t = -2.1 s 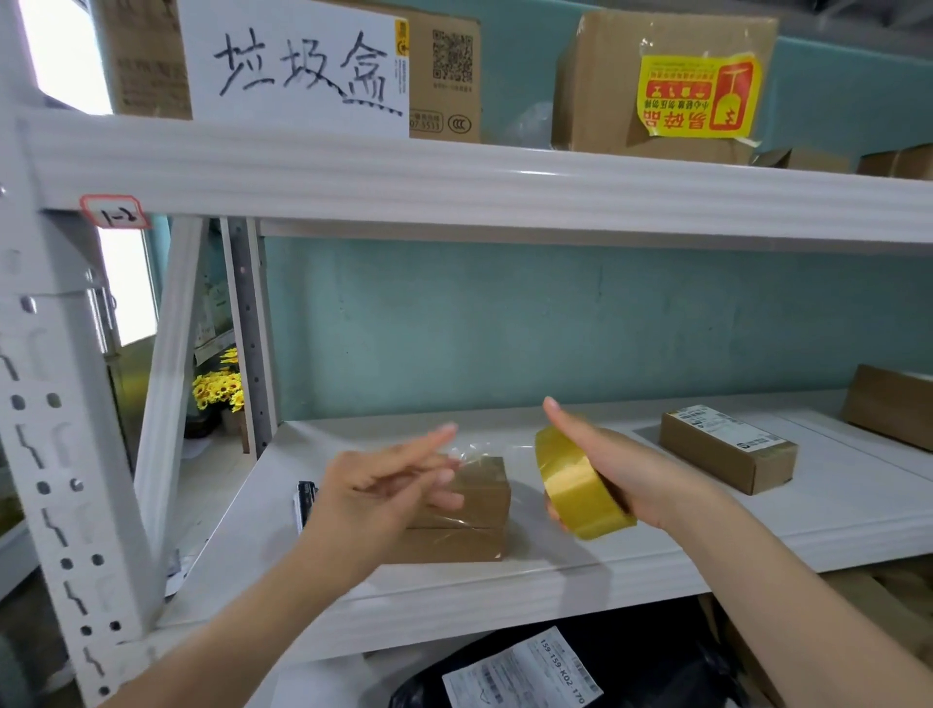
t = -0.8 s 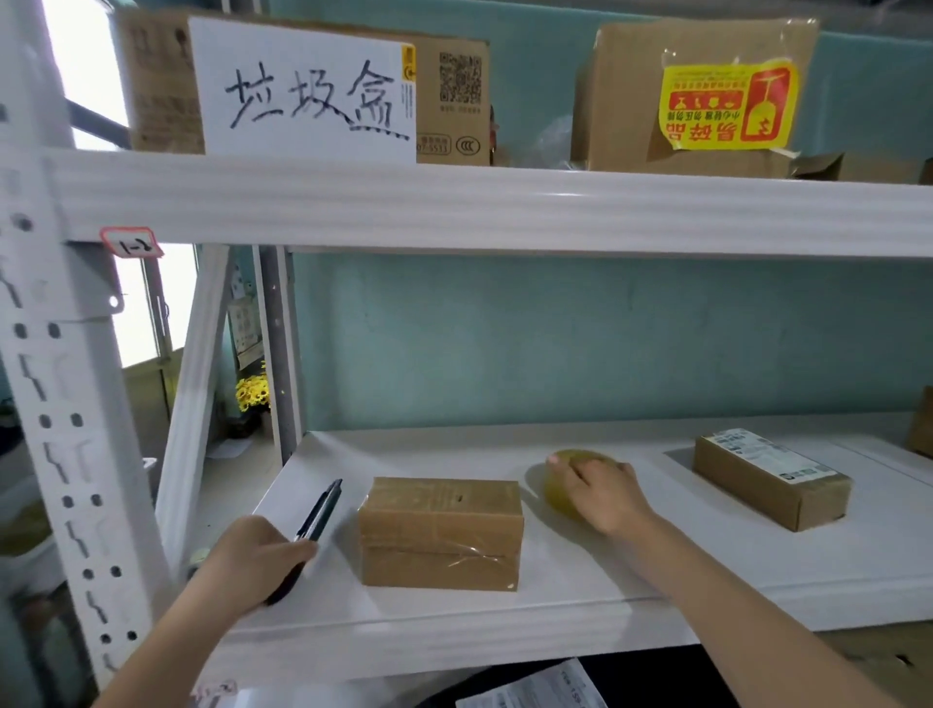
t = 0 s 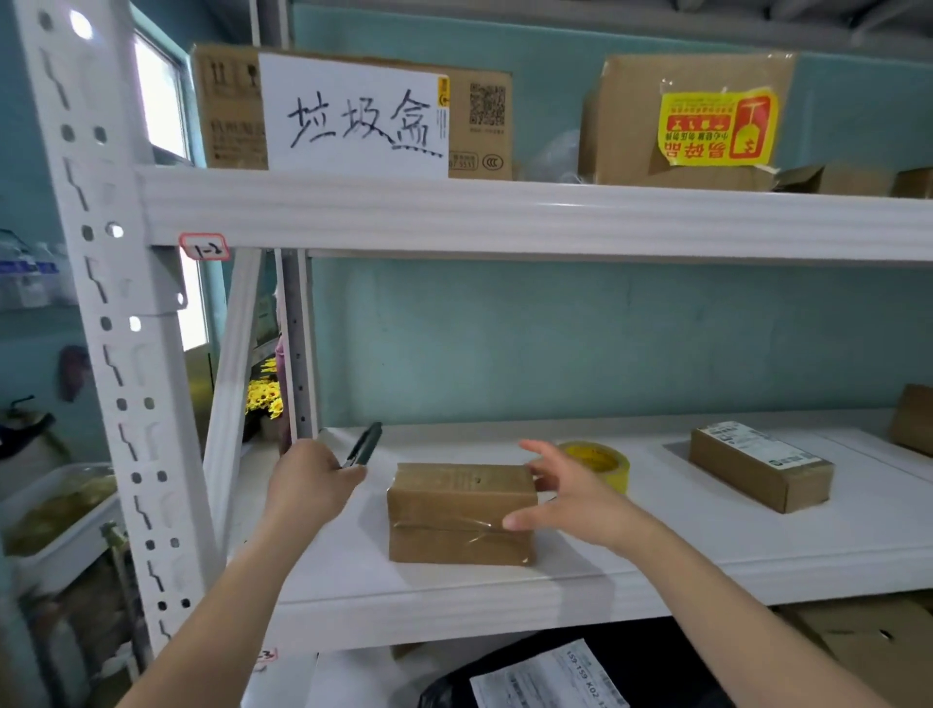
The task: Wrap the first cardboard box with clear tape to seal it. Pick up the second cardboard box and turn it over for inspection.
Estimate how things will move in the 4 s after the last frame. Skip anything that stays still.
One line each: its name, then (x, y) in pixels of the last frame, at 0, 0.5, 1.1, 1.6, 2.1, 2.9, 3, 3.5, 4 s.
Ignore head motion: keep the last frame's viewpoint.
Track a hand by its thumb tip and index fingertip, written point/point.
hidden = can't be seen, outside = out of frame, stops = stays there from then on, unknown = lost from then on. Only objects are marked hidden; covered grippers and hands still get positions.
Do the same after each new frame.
black utility knife: (357, 454) (447, 398) (499, 465) (535, 511) (535, 489) stops
tape-wrapped brown cardboard box: (461, 514) (409, 503) stops
left hand: (356, 470)/(332, 493) (444, 410)/(421, 434) (542, 451)/(546, 442) (547, 456)/(535, 460) (456, 391)/(467, 368) (607, 393)/(624, 379) (614, 382)/(630, 368) (594, 376)/(609, 367) (633, 361)/(649, 353)
right hand: (500, 528)/(512, 447) (540, 509)/(548, 483) (791, 448)/(781, 448) (786, 439)/(775, 442) (782, 419)/(765, 420) (868, 382)/(860, 383) (866, 380)/(858, 379) (855, 392)/(846, 391) (864, 368)/(856, 368)

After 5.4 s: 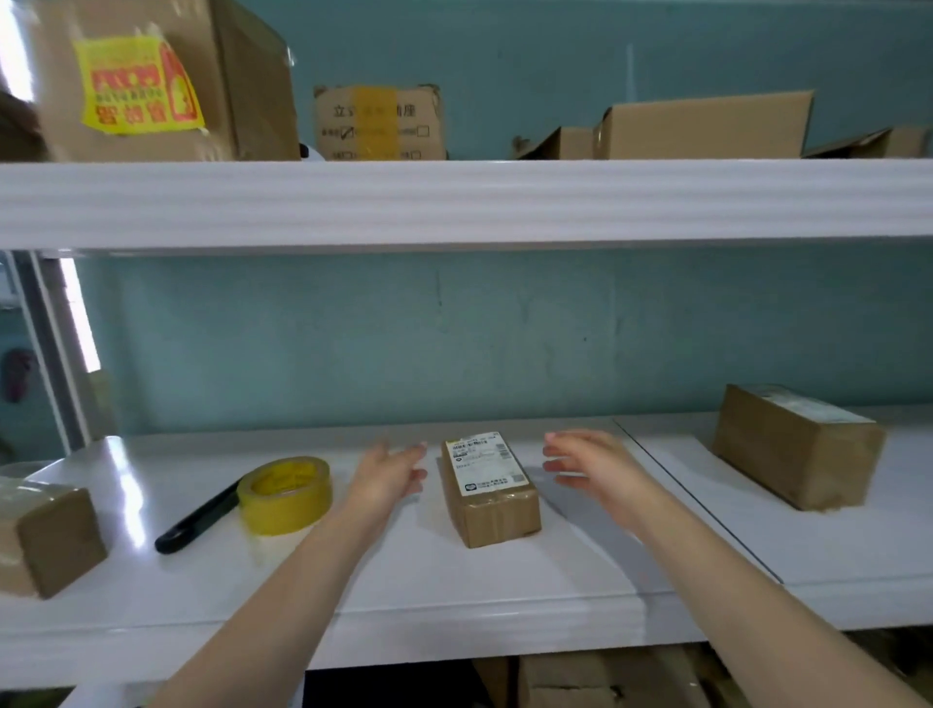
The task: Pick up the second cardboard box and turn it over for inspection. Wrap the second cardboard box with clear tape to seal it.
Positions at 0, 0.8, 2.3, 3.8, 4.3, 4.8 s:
yellowish clear tape roll: (286, 493) (286, 493) (286, 493) (402, 378) (534, 397) (532, 408)
small cardboard box with white shipping label: (488, 488) (455, 389) (462, 392) (459, 525) stops
left hand: (430, 448)/(404, 445) (434, 436)/(424, 383) (475, 434)/(445, 410) (414, 440)/(394, 430) (450, 426)/(432, 380) (432, 464)/(440, 455)
right hand: (544, 438)/(542, 444) (486, 420)/(492, 397) (516, 428)/(510, 406) (491, 380)/(490, 402) (546, 410)/(537, 392) (539, 410)/(533, 393)

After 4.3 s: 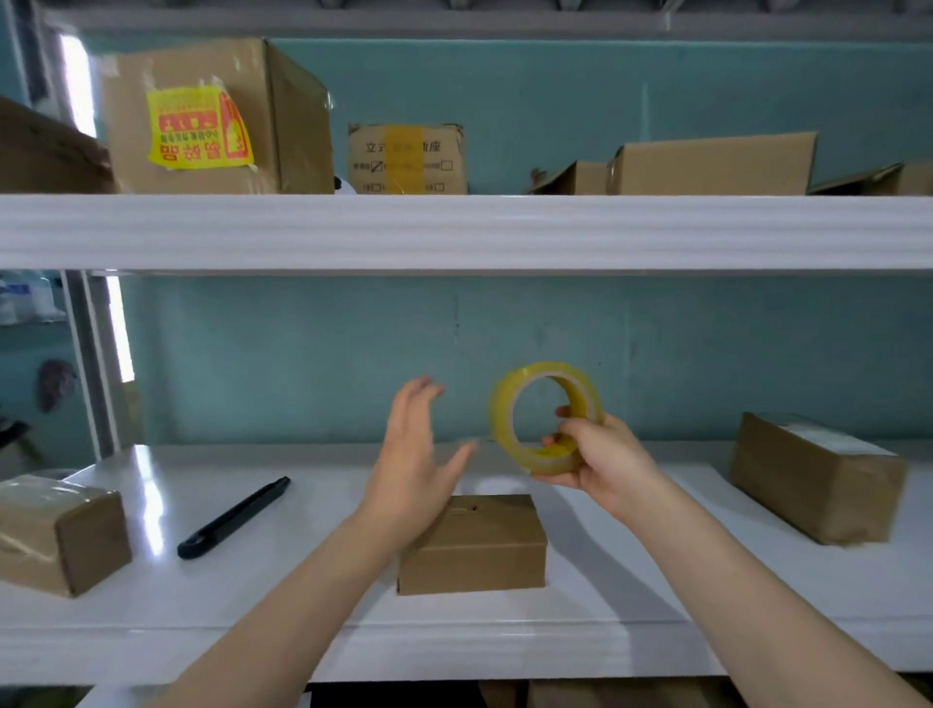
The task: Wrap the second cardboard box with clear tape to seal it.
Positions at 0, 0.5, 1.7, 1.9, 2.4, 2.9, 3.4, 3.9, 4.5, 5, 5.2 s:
yellowish clear tape roll: (547, 418) (543, 430) (646, 500) (638, 502) (631, 507) (628, 507) (624, 479) (579, 511) (559, 494) (561, 486) (559, 480)
small cardboard box with white shipping label: (472, 543) (472, 543) (472, 543) (472, 543) (472, 543) (487, 545) (476, 522) (429, 511) (413, 511) (411, 521) (410, 519)
left hand: (463, 443)/(447, 398) (445, 479)/(453, 471) (371, 502)/(376, 500) (377, 510)/(367, 506) (382, 539)/(384, 530) (523, 562)/(507, 460) (500, 542)/(487, 455) (449, 518)/(405, 443) (435, 517)/(409, 471) (437, 504)/(431, 448) (435, 504)/(437, 412)
right hand: (558, 431)/(549, 413) (551, 430)/(546, 414) (666, 496)/(627, 456) (657, 487)/(614, 453) (663, 520)/(617, 485) (629, 479)/(588, 456) (634, 449)/(590, 414) (578, 470)/(515, 445) (557, 451)/(497, 435) (561, 446)/(503, 432) (559, 437)/(500, 420)

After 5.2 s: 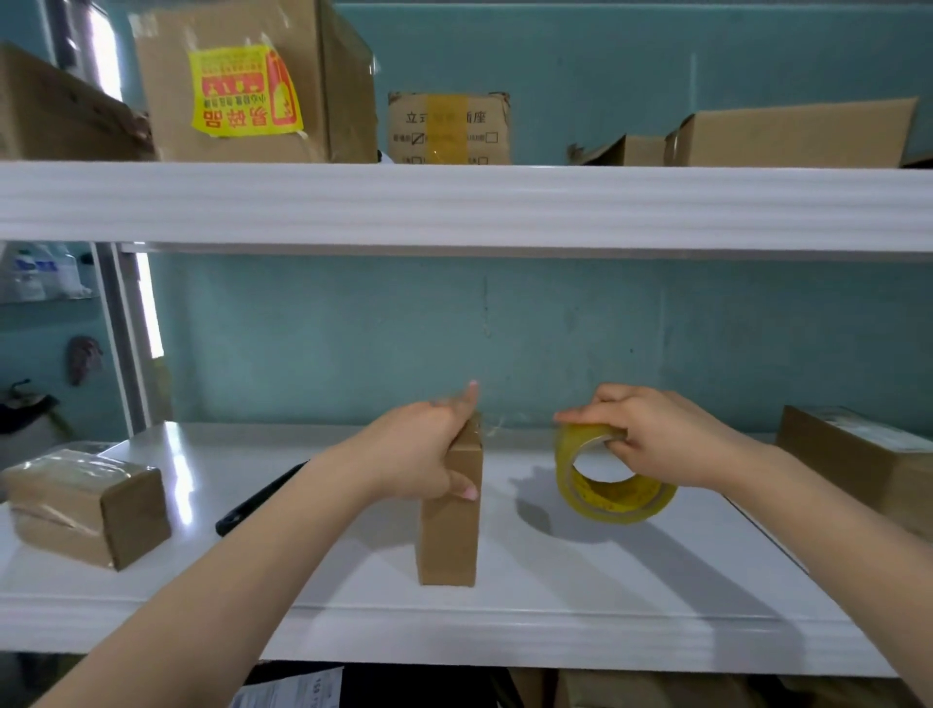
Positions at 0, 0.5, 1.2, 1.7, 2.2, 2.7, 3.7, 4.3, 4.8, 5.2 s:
yellowish clear tape roll: (615, 470) (622, 484) (620, 535) (616, 540) (616, 542) (632, 518) (629, 496) (606, 491) (599, 456) (628, 520)
small cardboard box with white shipping label: (450, 504) (450, 500) (449, 531) (452, 547) (458, 544) (453, 541) (475, 518) (471, 521) (494, 511) (489, 539)
left hand: (477, 490)/(477, 396) (479, 506)/(464, 375) (424, 545)/(398, 433) (418, 583)/(426, 501) (523, 610)/(525, 494) (513, 568)/(494, 468) (497, 513)/(484, 407) (521, 503)/(480, 428) (510, 511)/(470, 405) (471, 604)/(420, 471)
right hand: (607, 425)/(544, 406) (613, 444)/(553, 410) (598, 490)/(519, 462) (572, 496)/(505, 485) (576, 509)/(520, 481) (625, 491)/(569, 461) (616, 445)/(533, 433) (597, 441)/(520, 423) (613, 413)/(533, 387) (611, 488)/(539, 463)

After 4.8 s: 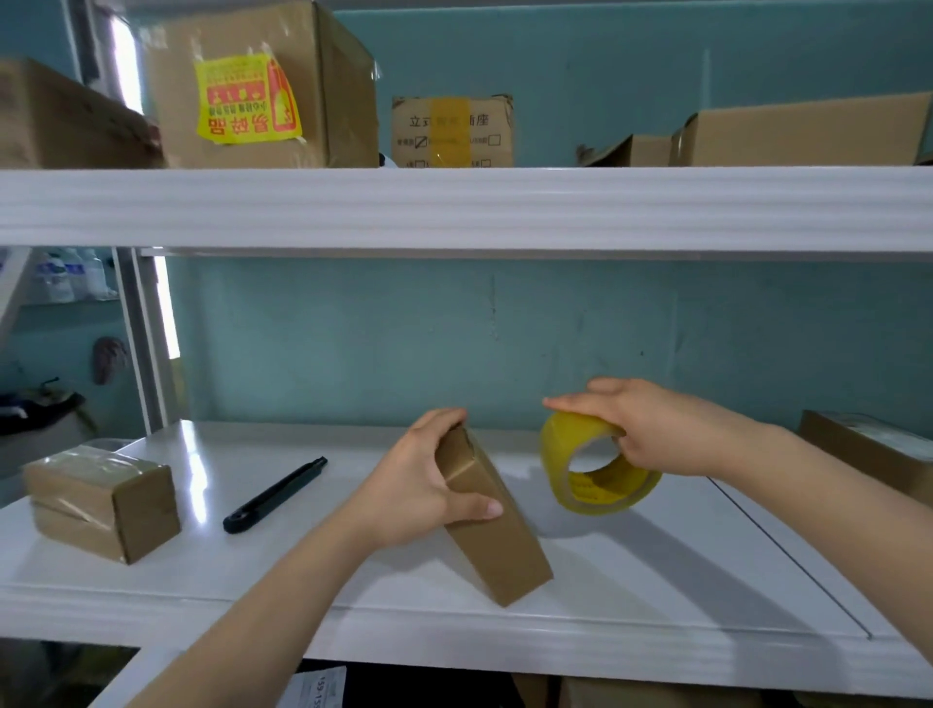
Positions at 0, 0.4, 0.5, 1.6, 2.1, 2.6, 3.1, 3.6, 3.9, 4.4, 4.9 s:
yellowish clear tape roll: (601, 461) (631, 527) (625, 521) (614, 506) (619, 504) (627, 499) (630, 499) (635, 503) (628, 505) (659, 508) (679, 515)
black utility knife: (274, 495) (274, 495) (274, 495) (274, 495) (274, 495) (274, 495) (274, 495) (290, 467) (408, 427) (500, 477) (531, 485)
small cardboard box with white shipping label: (493, 515) (486, 541) (486, 538) (491, 524) (493, 508) (492, 514) (528, 517) stops
left hand: (506, 516)/(470, 408) (467, 608)/(421, 473) (463, 597)/(427, 467) (458, 573)/(480, 488) (538, 558)/(560, 469) (534, 562)/(547, 470) (382, 410)/(372, 396) (281, 481)/(282, 485) (423, 399)/(429, 420) (511, 449)/(517, 473) (544, 461)/(535, 498)
right hand: (615, 418)/(534, 390) (615, 494)/(541, 468) (608, 489)/(543, 460) (594, 478)/(543, 451) (609, 467)/(557, 438) (623, 454)/(552, 437) (618, 460)/(558, 431) (624, 467)/(576, 437) (623, 483)/(586, 449) (644, 476)/(595, 451) (669, 465)/(610, 455)

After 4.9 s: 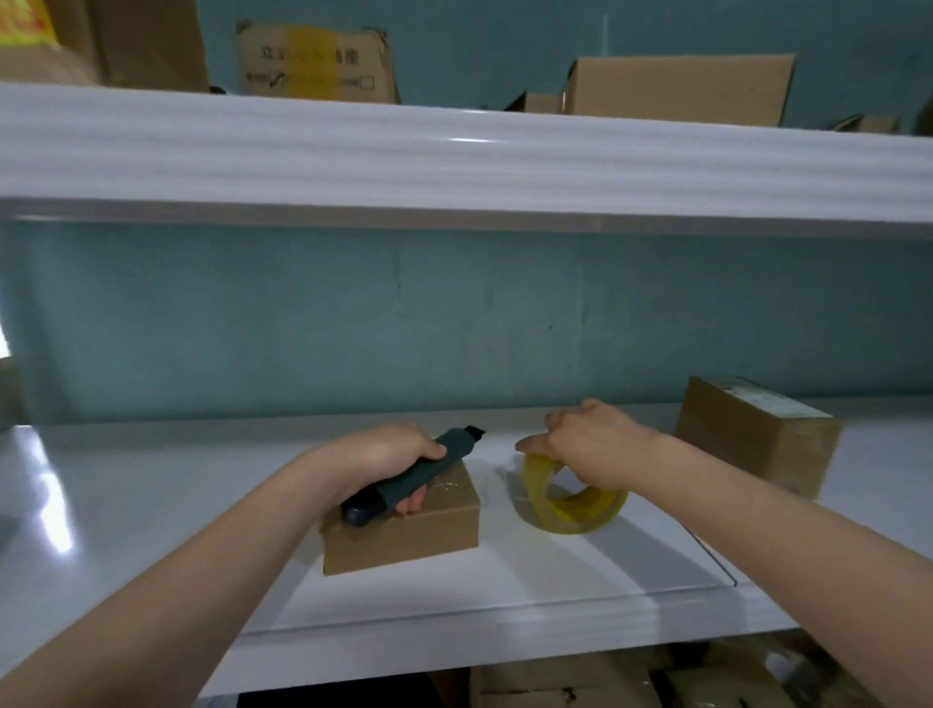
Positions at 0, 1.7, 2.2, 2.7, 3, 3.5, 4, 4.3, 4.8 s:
yellowish clear tape roll: (574, 488) (661, 464) (582, 426) (533, 443) (533, 469) (521, 528) (550, 561) (539, 554) (527, 540)
black utility knife: (413, 476) hidden (233, 552) (113, 598) stops
right hand: (565, 439)/(510, 432) (670, 424)/(602, 399) (618, 392)/(542, 343) (551, 399)/(487, 362) (542, 419)/(481, 387) (516, 466)/(454, 446) (529, 512)/(466, 495) (522, 499)/(462, 482) (522, 484)/(459, 469)

